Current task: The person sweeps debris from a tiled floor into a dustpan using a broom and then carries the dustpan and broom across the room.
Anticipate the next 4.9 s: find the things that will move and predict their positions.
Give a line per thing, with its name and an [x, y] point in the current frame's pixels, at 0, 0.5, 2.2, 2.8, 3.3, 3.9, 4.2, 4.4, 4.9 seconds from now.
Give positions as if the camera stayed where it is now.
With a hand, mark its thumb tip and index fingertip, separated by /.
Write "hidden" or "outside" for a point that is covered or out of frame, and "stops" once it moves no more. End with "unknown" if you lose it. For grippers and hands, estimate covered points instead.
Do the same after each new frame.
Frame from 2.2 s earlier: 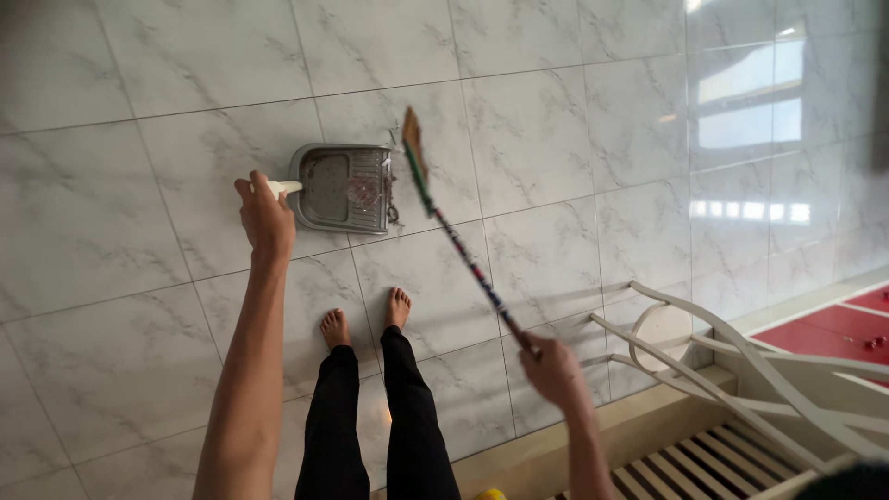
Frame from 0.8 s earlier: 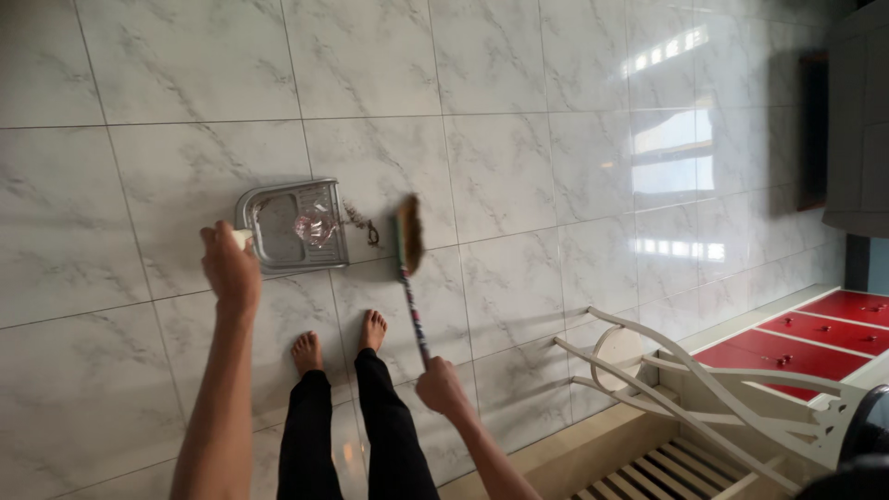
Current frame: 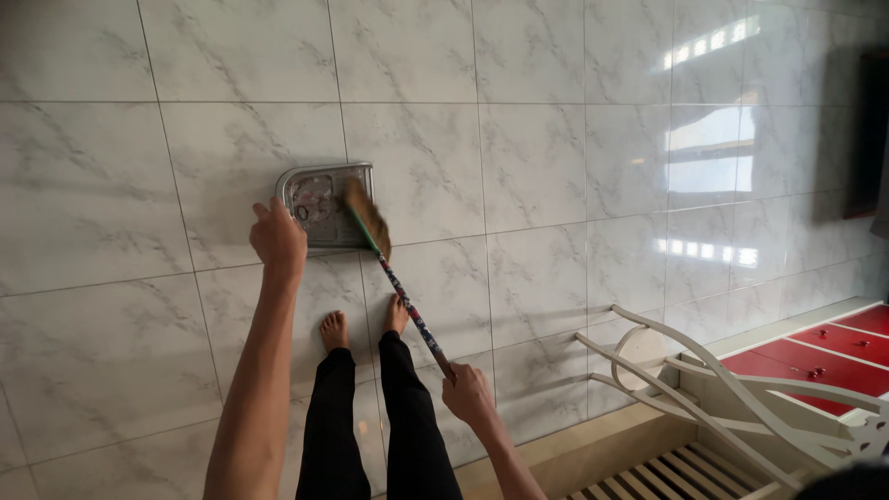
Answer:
gray dustpan with long cream handle: [320, 210] [307, 198] [241, 195] [243, 191] [256, 217] [334, 283] [352, 280] [334, 277] [320, 301]
broom with green head and patterned handle: [389, 271] [391, 298] [463, 387] [358, 289] [530, 313] [468, 262] [622, 240] [610, 245] [504, 235]
crumpled clear plastic wrapper: [314, 196] [295, 195] [246, 204] [252, 205] [268, 226] [347, 284] [366, 279] [349, 276] [332, 303]
left hand: [295, 218]/[281, 208] [243, 246]/[243, 247] [275, 335]/[276, 361] [285, 336]/[280, 347] [299, 344]/[301, 349] [379, 377]/[377, 380] [396, 377]/[391, 377] [389, 382]/[383, 380] [380, 386]/[380, 390]
right hand: [450, 380]/[450, 378] [475, 436]/[474, 412] [450, 451]/[453, 464] [380, 414]/[377, 401] [526, 397]/[531, 381] [528, 382]/[527, 364] [631, 323]/[632, 314] [594, 298]/[600, 294] [601, 327]/[594, 311]

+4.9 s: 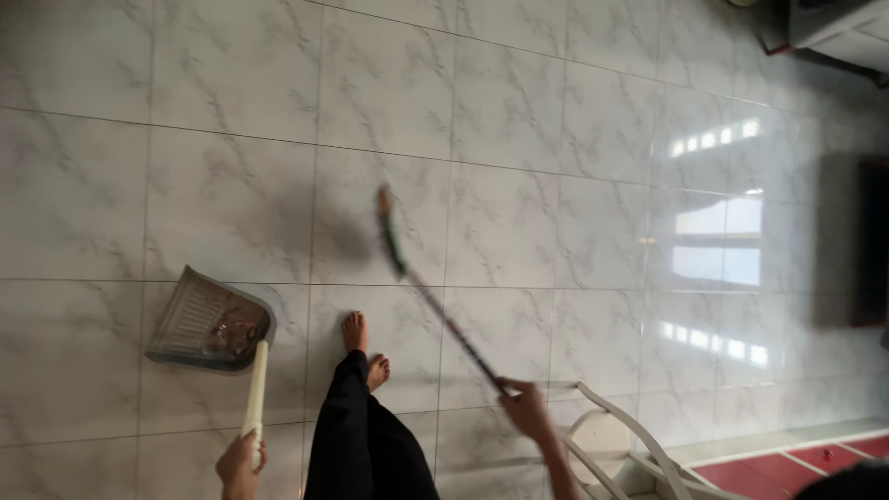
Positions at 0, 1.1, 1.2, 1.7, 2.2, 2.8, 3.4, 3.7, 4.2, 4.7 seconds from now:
gray dustpan with long cream handle: [219, 324] [177, 328] [178, 326] [168, 318] [176, 315] [157, 345] [188, 403] [185, 451] [191, 438] [197, 405]
broom with green head and patterned handle: [420, 285] [411, 146] [401, 127] [327, 168] [187, 84] [213, 227] [197, 281] [229, 262] [240, 268] [249, 163]
crumpled clear plastic wrapper: [233, 328] [191, 331] [192, 332] [175, 322] [178, 328] [162, 357] [193, 416] [190, 465] [188, 458] [192, 415]
left hand: [259, 423]/[262, 428] [243, 416]/[249, 422] [241, 410]/[247, 418] [227, 403]/[224, 406] [246, 408]/[237, 413] [284, 433]/[260, 437] [316, 474]/[302, 481] outside outside [209, 486]/outside
right hand: [504, 396]/[502, 377] [462, 223]/[463, 214] [438, 208]/[442, 187] [439, 197]/[438, 194] [289, 144]/[291, 131] [349, 223]/[342, 212] [325, 281]/[297, 263] [353, 254]/[351, 242] [350, 265]/[345, 257] [345, 210]/[349, 200]

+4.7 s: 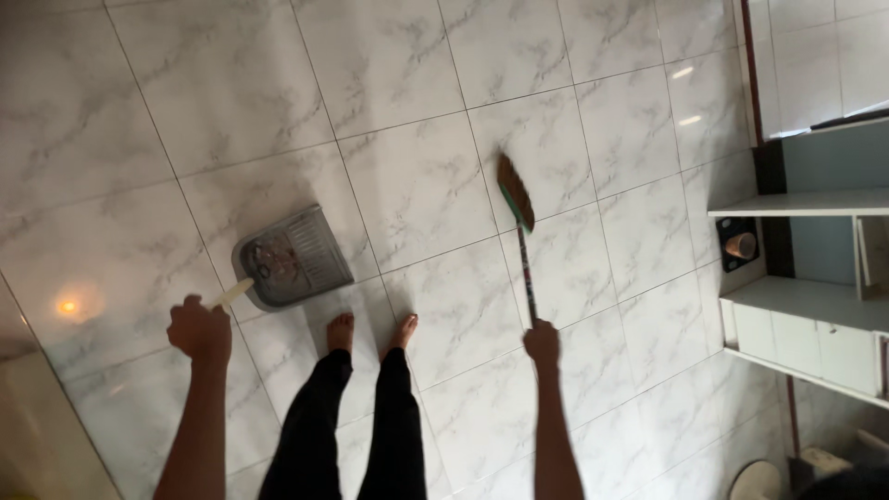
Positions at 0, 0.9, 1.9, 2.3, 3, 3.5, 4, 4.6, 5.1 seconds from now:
gray dustpan with long cream handle: [288, 258] [315, 237] [344, 222] [335, 224] [332, 224] [351, 204] [345, 195] [489, 277] [507, 417]
broom with green head and patterned handle: [522, 239] [515, 324] [470, 293] [391, 284] [417, 266] [505, 317] [474, 436] [445, 398] outside
crumpled clear plastic wrapper: [276, 258] [305, 232] [336, 214] [330, 216] [323, 217] [342, 208] [340, 202] [479, 291] [495, 428]
left hand: [214, 306]/[192, 298] [262, 259]/[252, 256] [302, 219]/[296, 219] [297, 217]/[296, 220] [265, 236]/[262, 237] [269, 343]/[253, 330] [306, 345]/[302, 345] [408, 411]/[400, 410] [449, 482]/[439, 474]
right hand: [519, 328]/[525, 326] [508, 422]/[508, 425] [479, 397]/[482, 393] [431, 399]/[431, 402] [468, 397]/[473, 391] [505, 423]/[505, 429] [462, 485]/[462, 492] outside outside

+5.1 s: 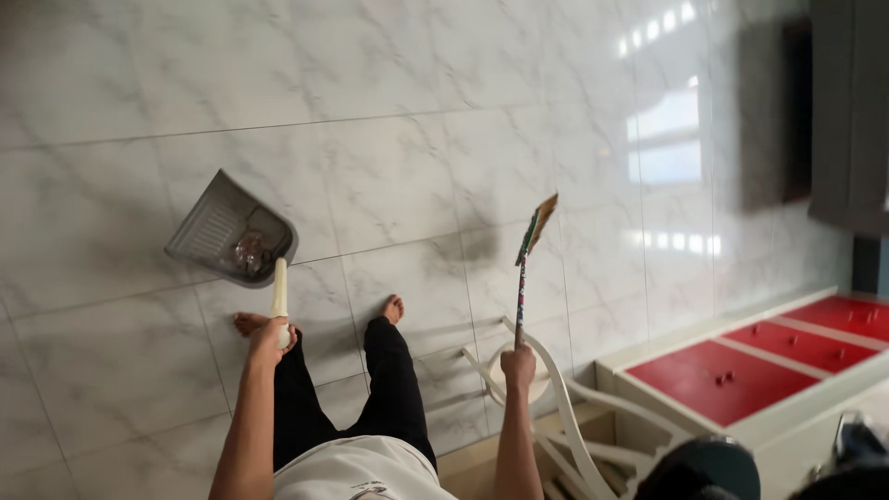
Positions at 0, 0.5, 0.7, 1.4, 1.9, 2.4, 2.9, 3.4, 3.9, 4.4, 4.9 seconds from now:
gray dustpan with long cream handle: [239, 236] [320, 203] [357, 191] [439, 159] [483, 122] [471, 152] [448, 153] [477, 119] [466, 119] [419, 163] [408, 173]
broom with green head and patterned handle: [524, 269] [402, 289] [467, 281] [533, 229] [604, 189] [626, 146] [513, 185] [631, 129] [666, 212] [597, 271] [478, 285]
crumpled clear plastic wrapper: [251, 251] [332, 218] [367, 208] [442, 173] [486, 139] [478, 164] [458, 166] [485, 131] [471, 135] [420, 180] [412, 191]
left hand: [289, 313]/[288, 317] [357, 302]/[351, 301] [378, 287]/[372, 287] [437, 232]/[432, 235] [479, 209]/[471, 209] [496, 242]/[485, 244] [491, 238]/[480, 240] [496, 205]/[486, 206] [459, 231]/[442, 225] [410, 286]/[394, 274] [406, 314]/[391, 302]
right hand: [508, 348]/[511, 343] [459, 379]/[457, 374] [503, 388]/[501, 378] [501, 287]/[506, 284] [616, 276]/[611, 274] [605, 208]/[611, 204] [567, 224]/[566, 226] [673, 216]/[668, 215] [656, 271]/[652, 281] [581, 319]/[583, 318] [528, 345]/[527, 337]

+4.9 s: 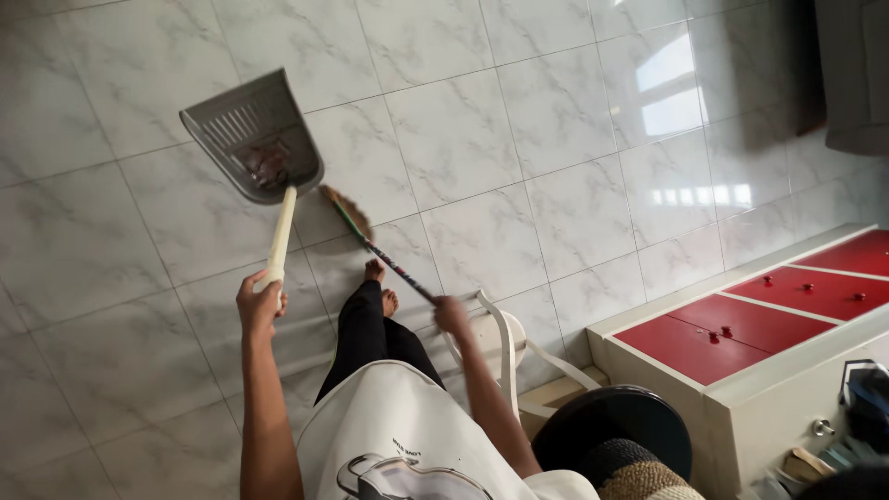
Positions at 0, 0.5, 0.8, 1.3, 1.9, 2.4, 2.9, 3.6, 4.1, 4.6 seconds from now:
gray dustpan with long cream handle: [258, 144] [220, 166] [203, 201] [196, 184] [178, 146] [168, 136] [199, 166] [198, 174] [307, 186] [387, 195]
broom with green head and patterned handle: [375, 250] [458, 240] [328, 293] [400, 168] [294, 218] outside [352, 74] outside outside [226, 18]
crumpled clear plastic wrapper: [268, 162] [232, 183] [218, 217] [215, 199] [197, 159] [190, 149] [223, 174] [223, 182] [321, 190] [400, 193]
left hand: [278, 282]/[267, 272] [248, 315]/[236, 304] [242, 317]/[231, 310] [213, 279]/[218, 268] [209, 212]/[213, 208] [242, 176]/[241, 175] [298, 164]/[297, 165] [294, 170]/[291, 167] [344, 137]/[345, 139] [387, 117]/[396, 122]
right hand: [431, 305]/[433, 297] [456, 304]/[459, 301] [385, 330]/[385, 329] [473, 219]/[474, 218] [368, 224]/[373, 220] [493, 27]/[499, 26] [400, 124]/[401, 117] outside outside outside

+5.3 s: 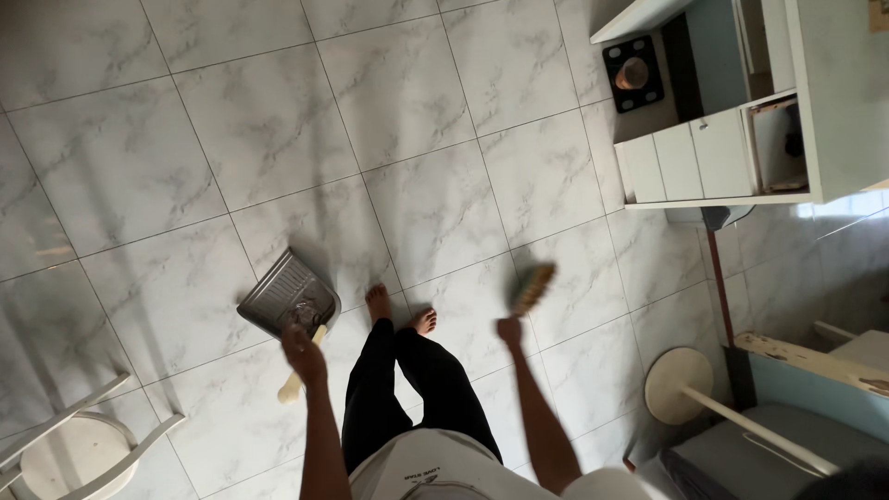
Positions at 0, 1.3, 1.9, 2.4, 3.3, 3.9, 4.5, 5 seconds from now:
broom with green head and patterned handle: [525, 300] [551, 179] [520, 70] [534, 105] outside outside outside outside
left hand: [292, 325]/[283, 316] [404, 209]/[406, 205] [416, 163]/[414, 157] [388, 155]/[379, 152] [385, 33]/[376, 29] outside outside outside
right hand: [468, 298]/[475, 295] [516, 207]/[524, 213] [611, 148]/[610, 151] [516, 149]/[525, 158] outside/[621, 15] outside outside outside

